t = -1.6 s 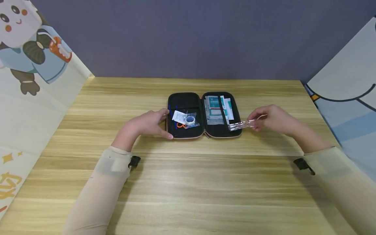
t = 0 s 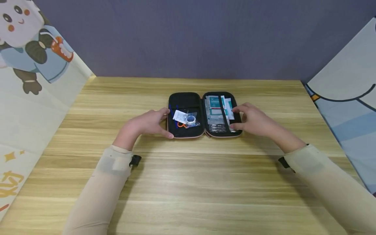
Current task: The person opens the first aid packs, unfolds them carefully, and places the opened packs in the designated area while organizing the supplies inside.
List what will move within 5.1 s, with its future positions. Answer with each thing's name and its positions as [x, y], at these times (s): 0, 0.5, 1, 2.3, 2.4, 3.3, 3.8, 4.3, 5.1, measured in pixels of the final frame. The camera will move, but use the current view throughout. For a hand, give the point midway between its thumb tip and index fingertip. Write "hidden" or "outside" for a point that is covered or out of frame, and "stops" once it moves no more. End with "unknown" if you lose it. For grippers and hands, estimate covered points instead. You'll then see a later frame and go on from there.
tape roll in clear bag: [192, 119] [192, 119] [192, 119] [202, 115] [203, 114] [201, 104] [200, 101] stops
small white sachet: [180, 117] [180, 117] [180, 117] [180, 117] [180, 117] [180, 117] [180, 117] [198, 118] [196, 115]
left hand: [172, 122] [174, 122] [184, 115] [204, 116] [204, 114] [201, 106] [200, 103] [197, 114] [190, 117]
right hand: [232, 119] [238, 120] [244, 122] stops

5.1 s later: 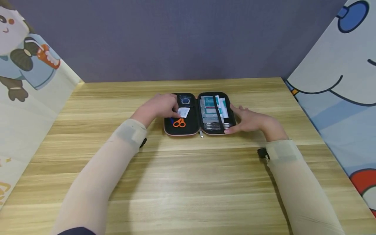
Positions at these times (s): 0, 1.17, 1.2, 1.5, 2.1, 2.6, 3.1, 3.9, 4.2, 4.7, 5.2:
small white sachet: [183, 112] [182, 110] [182, 110] [183, 110] [180, 104] [179, 102] stops
blue plastic tweezers: [172, 119] [172, 119] [172, 119] [172, 119] [172, 119] [172, 119] hidden hidden hidden hidden [172, 104]
left hand: [179, 116] [178, 112] [178, 112] [181, 112] [179, 108] [180, 107] [182, 122] [184, 115] [179, 116] [178, 118] [176, 121]

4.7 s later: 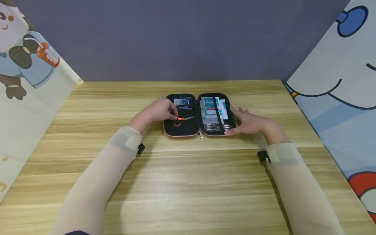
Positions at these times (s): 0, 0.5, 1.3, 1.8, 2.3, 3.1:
orange-handled scissors: [182, 119] [180, 128] stops
blue plastic tweezers: hidden [173, 105] [179, 106] [185, 115] [184, 121] [183, 129]
left hand: [178, 118] [176, 122] [175, 110] [179, 118] [180, 122] [179, 125]

